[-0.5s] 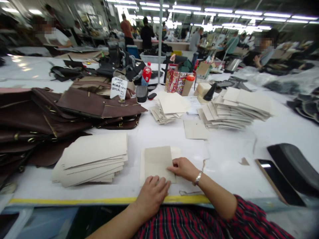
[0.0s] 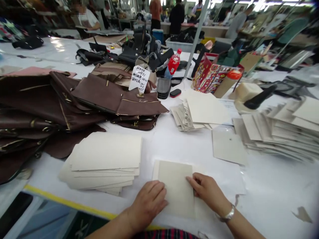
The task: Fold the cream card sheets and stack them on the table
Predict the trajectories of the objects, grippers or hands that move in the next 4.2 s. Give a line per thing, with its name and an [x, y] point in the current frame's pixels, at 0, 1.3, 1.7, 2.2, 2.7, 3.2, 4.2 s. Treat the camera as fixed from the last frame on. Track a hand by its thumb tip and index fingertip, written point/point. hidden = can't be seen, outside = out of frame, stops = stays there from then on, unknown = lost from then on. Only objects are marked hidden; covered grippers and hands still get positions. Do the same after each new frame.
square cream card: [176, 188] [177, 186] [175, 186] [174, 182] [174, 182] [173, 188] outside
long cream sheet: [196, 171] [196, 171] [196, 171] [196, 171] [196, 171] [196, 171] [225, 233]
left hand: [167, 203]/[168, 193] [167, 210]/[163, 183] [168, 210]/[166, 180] [167, 202]/[167, 180] [166, 201]/[167, 180] [158, 183]/[152, 168] [199, 217]/[196, 210]
right hand: [189, 177]/[196, 188] [191, 186]/[195, 194] [188, 180]/[192, 188] [187, 182]/[185, 168] [186, 184]/[183, 169] [171, 187]/[173, 164] [234, 233]/[228, 211]

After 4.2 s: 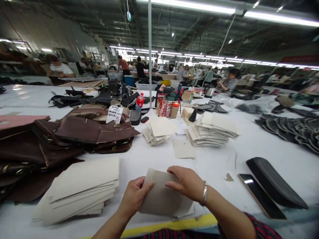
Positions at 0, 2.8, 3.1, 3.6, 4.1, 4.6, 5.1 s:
long cream sheet: [182, 204] [217, 122] stops
square cream card: [162, 126] [162, 123] [161, 128] [161, 180] [156, 185] stops
right hand: [167, 183]/[168, 177] [162, 130]/[160, 126] [165, 134]/[162, 130] [166, 181]/[161, 178] [159, 185]/[157, 183] [156, 187]/[155, 185] [155, 187]/[155, 185]

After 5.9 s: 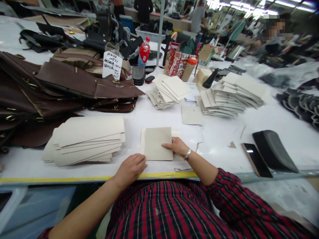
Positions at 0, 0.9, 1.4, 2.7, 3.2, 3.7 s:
left hand: [146, 165]/[148, 162] [151, 161]/[147, 163] [162, 164]/[170, 159] [153, 157]/[150, 139] [150, 160]/[149, 142] [150, 160]/[149, 144]
right hand: [163, 145]/[162, 143] [169, 146]/[172, 146] [169, 146]/[172, 145] [167, 139]/[172, 144] [168, 142]/[172, 145] [168, 144]/[170, 147]

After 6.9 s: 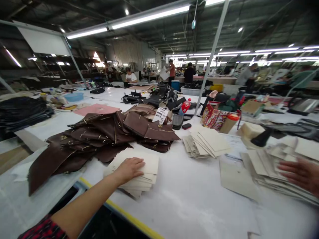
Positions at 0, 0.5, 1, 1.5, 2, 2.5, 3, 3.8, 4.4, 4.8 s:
square cream card: [215, 140] [215, 140] [213, 138] [229, 119] [207, 189] [209, 208] [185, 201] stops
long cream sheet: [137, 161] hidden hidden hidden [203, 193] stops

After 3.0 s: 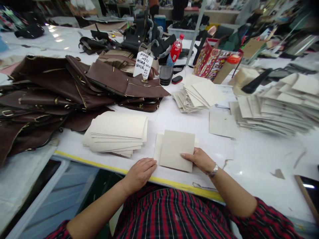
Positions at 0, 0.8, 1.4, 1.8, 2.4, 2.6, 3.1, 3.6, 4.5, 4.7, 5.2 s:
left hand: [150, 172]/[158, 167] [150, 172]/[158, 167] [161, 168]/[160, 167] [158, 168]/[161, 166] [153, 170]/[159, 168] [153, 170]/[159, 168] [159, 172]/[163, 166] [163, 168]/[163, 167] [171, 168]/[164, 167] [184, 170]/[179, 168] [173, 160]/[168, 151]
right hand: [183, 154]/[180, 151] [179, 156]/[178, 153] [179, 155]/[179, 151] [180, 156]/[179, 152] [181, 156]/[180, 152] [180, 156]/[179, 152] [179, 156]/[179, 152] [183, 157]/[186, 156] [185, 155]/[189, 156] stops

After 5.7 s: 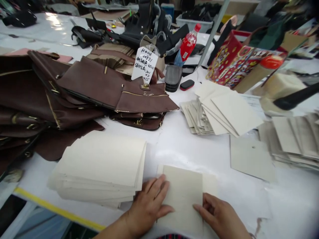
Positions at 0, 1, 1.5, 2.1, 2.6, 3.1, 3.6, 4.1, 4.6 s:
square cream card: [181, 199] [181, 194] [191, 213] hidden hidden hidden outside outside outside
long cream sheet: [210, 185] [210, 185] [164, 188] outside hidden outside outside [282, 221] hidden
cream card with a small hole: [251, 157] [251, 157] [251, 157] [251, 157] [251, 157] [251, 157] [251, 157] [251, 148] [282, 174]
left hand: [171, 209]/[169, 185] [165, 199]/[170, 183] [183, 202]/[182, 189] outside unknown
right hand: [196, 205]/[205, 214] [186, 205]/[187, 175] [197, 214]/[201, 190] outside unknown

